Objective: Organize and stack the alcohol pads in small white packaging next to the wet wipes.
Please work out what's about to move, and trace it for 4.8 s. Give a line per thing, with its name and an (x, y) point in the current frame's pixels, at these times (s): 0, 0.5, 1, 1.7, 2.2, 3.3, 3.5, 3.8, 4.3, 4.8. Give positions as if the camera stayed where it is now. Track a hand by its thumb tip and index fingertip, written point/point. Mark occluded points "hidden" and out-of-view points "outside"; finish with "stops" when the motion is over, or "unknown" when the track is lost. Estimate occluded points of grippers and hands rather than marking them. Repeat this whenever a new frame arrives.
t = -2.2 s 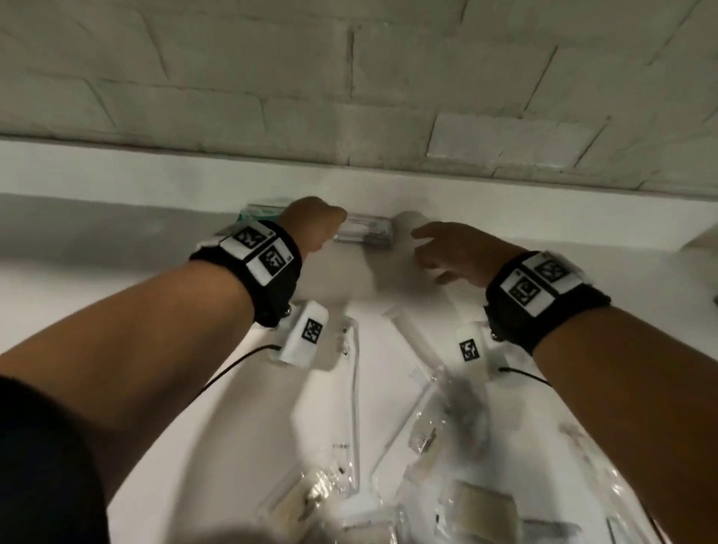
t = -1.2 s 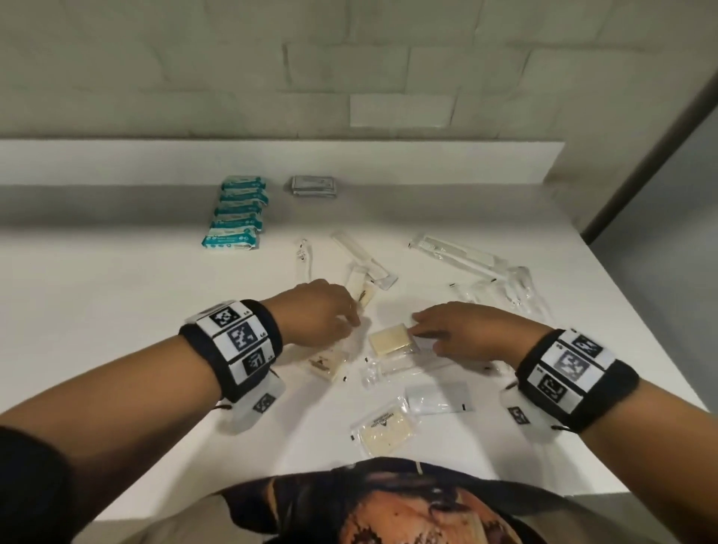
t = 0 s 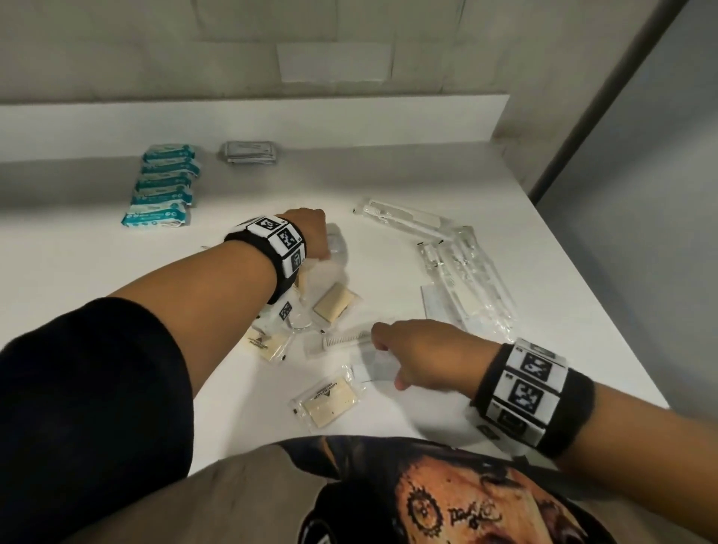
bunch of white alcohol pad packets: (377, 363) (406, 354) (487, 337) (454, 306) (438, 229) (251, 198) (252, 203) (252, 204) (313, 189) (329, 184)
left hand: (329, 257)/(316, 231) (387, 224)/(392, 225) (442, 313)/(441, 313) (436, 320)/(423, 288) (435, 214)/(447, 214) (258, 192)/(277, 194) (257, 203)/(275, 198) (259, 184)/(294, 202) (337, 209)/(341, 193) (339, 191)/(340, 177)
right hand: (400, 380)/(383, 348) (433, 356)/(422, 338) (517, 354)/(496, 310) (465, 331)/(486, 300) (439, 261)/(438, 259) (277, 237)/(299, 221) (280, 236)/(293, 196) (336, 203)/(329, 204) (361, 228)/(361, 210) (347, 185)/(346, 178)

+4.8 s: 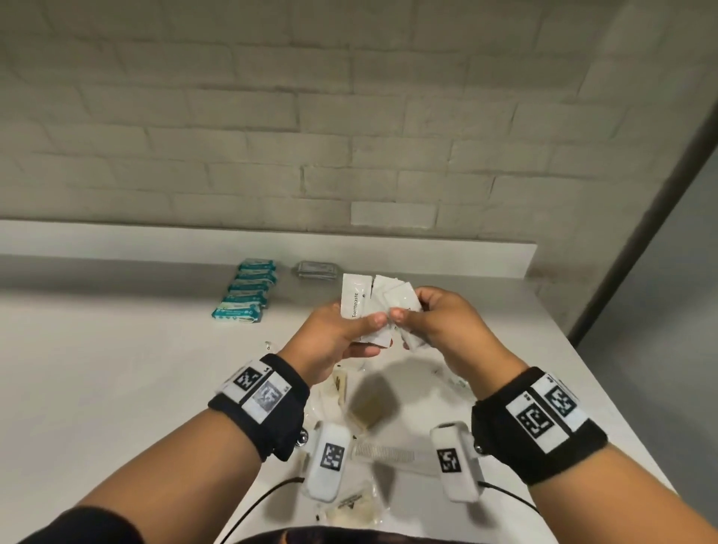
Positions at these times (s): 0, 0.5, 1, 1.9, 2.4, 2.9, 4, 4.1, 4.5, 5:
bunch of white alcohol pad packets: (377, 307) (389, 308) (391, 305) (373, 319) (387, 309) (376, 296) (358, 309) (349, 316) (348, 323) (306, 310)
left hand: (384, 314)/(386, 303) (385, 307)/(391, 318) (388, 318)/(392, 313) (393, 336)/(380, 328) (363, 319)/(366, 316) (366, 284)/(373, 261) (355, 280)/(384, 287) (358, 286)/(379, 292) (368, 321)/(376, 313) (306, 265)/(314, 284)
right hand: (391, 310)/(390, 305) (388, 309)/(386, 288) (396, 295)/(397, 285) (380, 330)/(378, 314) (401, 324)/(399, 299) (368, 297)/(364, 287) (352, 297)/(372, 259) (347, 304)/(367, 261) (342, 369)/(329, 260) (318, 304)/(329, 280)

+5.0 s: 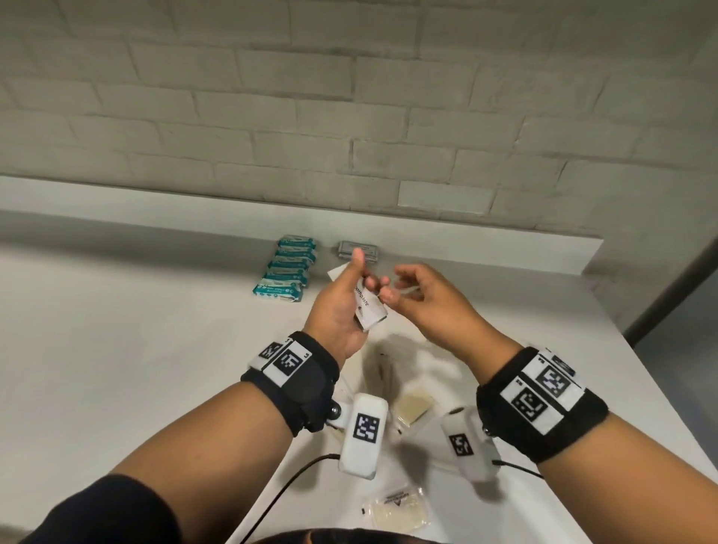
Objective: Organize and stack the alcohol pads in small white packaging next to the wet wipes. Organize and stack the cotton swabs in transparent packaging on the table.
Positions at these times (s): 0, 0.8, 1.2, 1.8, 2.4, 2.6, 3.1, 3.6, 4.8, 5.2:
bunch of white alcohol pad packets: (362, 298) (363, 296) (355, 265) (356, 270) (351, 273) stops
bunch of clear cotton swab packets: (412, 407) (412, 407) (412, 407) (412, 407) (412, 407) (407, 412) (386, 390) (390, 402) (402, 340) (382, 334)
left hand: (364, 250)/(374, 272) (348, 301)/(350, 289) (350, 281)/(346, 275) (346, 283)/(344, 274) (340, 314)/(325, 307) (320, 372)/(301, 355) (322, 399)/(319, 382) (341, 453)/(348, 412) (357, 311)/(390, 323) (399, 311)/(409, 311)
right hand: (376, 294)/(386, 268) (360, 295)/(362, 293) (347, 271)/(362, 278) (362, 287)/(365, 267) (389, 340)/(388, 333) (411, 410)/(400, 382) (403, 396)/(391, 389) (403, 425)/(386, 392) (401, 345)/(422, 326) (408, 333)/(418, 316)

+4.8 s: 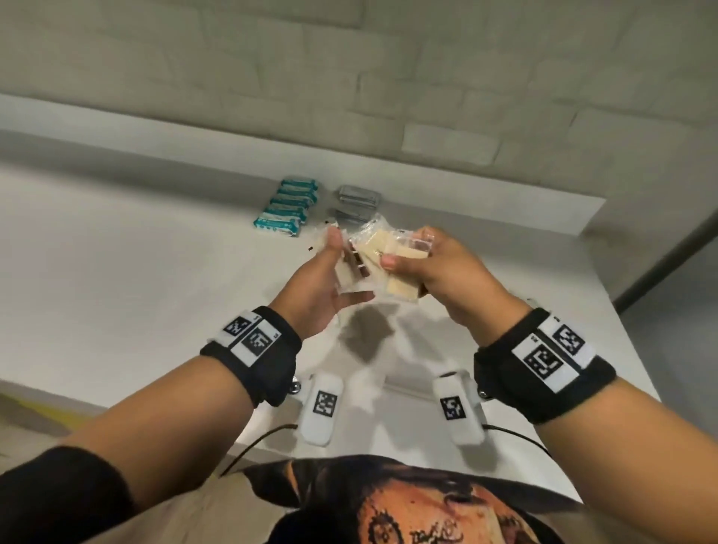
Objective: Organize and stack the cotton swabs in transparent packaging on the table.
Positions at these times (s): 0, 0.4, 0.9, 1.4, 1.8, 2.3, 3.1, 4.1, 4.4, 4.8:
bunch of clear cotton swab packets: (381, 260) (365, 258) (376, 238) (376, 235) (390, 230) (385, 239) (377, 246) (365, 254) (359, 248) (357, 252)
left hand: (341, 228)/(374, 246) (382, 233)/(393, 238) (394, 225)/(400, 226) (402, 223)/(403, 223) (404, 234)/(401, 225) (407, 236)/(409, 235) (384, 226)/(398, 242) (367, 258)/(379, 249) (364, 250)/(368, 247) (361, 219)/(382, 248)
right hand: (377, 260)/(400, 245) (387, 253)/(400, 241) (413, 262)/(404, 261) (418, 245)/(421, 240) (417, 257)/(426, 250) (447, 252)/(449, 260) (418, 239)/(424, 242) (415, 301)/(417, 301) (393, 260)/(393, 268) (406, 237)/(413, 239)

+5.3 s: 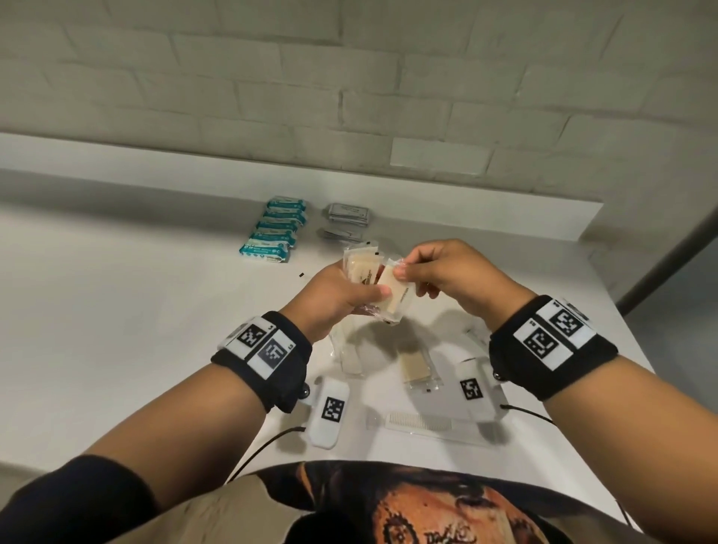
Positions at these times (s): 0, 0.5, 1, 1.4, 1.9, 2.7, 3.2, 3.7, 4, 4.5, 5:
bunch of clear cotton swab packets: (374, 280) (351, 277) (368, 278) (369, 281) (350, 278) (393, 292) (414, 355) (424, 345) (426, 359) (429, 362) (400, 290)
left hand: (386, 292)/(386, 274) (357, 280)/(368, 271) (374, 263)/(389, 270) (384, 284)/(384, 278) (359, 253)/(376, 269) (382, 295)/(387, 283) (406, 358)/(404, 369) (425, 367)/(417, 356) (417, 367)/(403, 318) (432, 379)/(424, 337) (401, 308)/(387, 281)
right hand: (393, 275)/(399, 275) (401, 330)/(408, 332) (383, 269)/(386, 275) (393, 267)/(388, 271) (420, 292)/(419, 297) (401, 268)/(404, 272) (408, 315)/(416, 309) (435, 357)/(443, 360) (430, 392)/(435, 365) (441, 377)/(438, 363) (400, 309)/(404, 304)

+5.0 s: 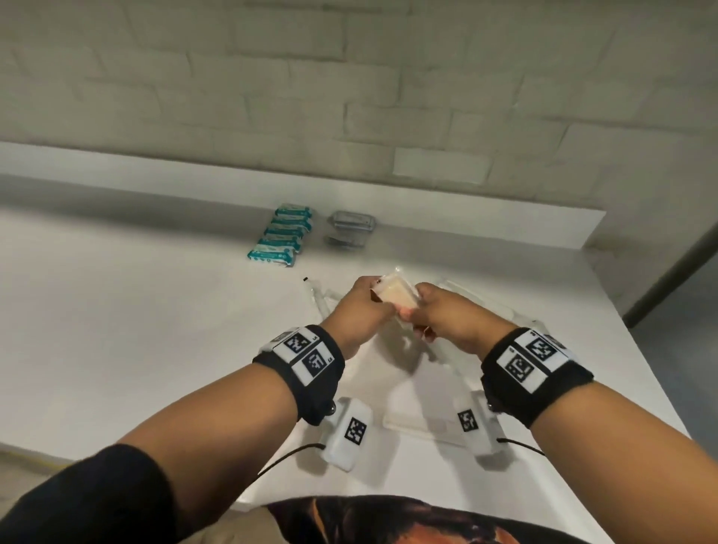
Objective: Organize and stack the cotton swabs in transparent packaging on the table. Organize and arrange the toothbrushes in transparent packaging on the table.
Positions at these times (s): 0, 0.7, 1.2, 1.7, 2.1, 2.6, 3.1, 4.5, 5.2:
bunch of clear cotton swab packets: (397, 293) (341, 261) (341, 263) (339, 261) (339, 261) (339, 261) (339, 261) (339, 261) hidden
toothbrush in clear wrapper: (322, 317) (322, 317) (322, 317) (313, 339) (312, 354) (433, 268) (503, 324) (443, 275) (433, 231)
bunch of toothbrushes in clear wrappers: (505, 314) (505, 314) (505, 314) (505, 314) (505, 314) (505, 314) (505, 314) (494, 284) (497, 256)
white comb in clear wrapper: (356, 304) (356, 304) (356, 304) (356, 304) (354, 326) (463, 369) (518, 362) (490, 421) (490, 421)
left hand: (397, 310)/(385, 283) (337, 255)/(332, 260) (329, 253)/(324, 252) (289, 322)/(310, 314) (272, 330)/(271, 333) (402, 300)/(376, 296) (453, 320)/(453, 307) (420, 277)/(407, 273) (427, 207)/(418, 200)
right hand: (396, 310)/(401, 306) (341, 256)/(341, 259) (342, 253)/(354, 267) (362, 361)/(344, 340) (394, 350)/(389, 328) (494, 382)/(490, 368) (552, 376)/(546, 369) (495, 273)/(507, 248) (489, 218)/(485, 217)

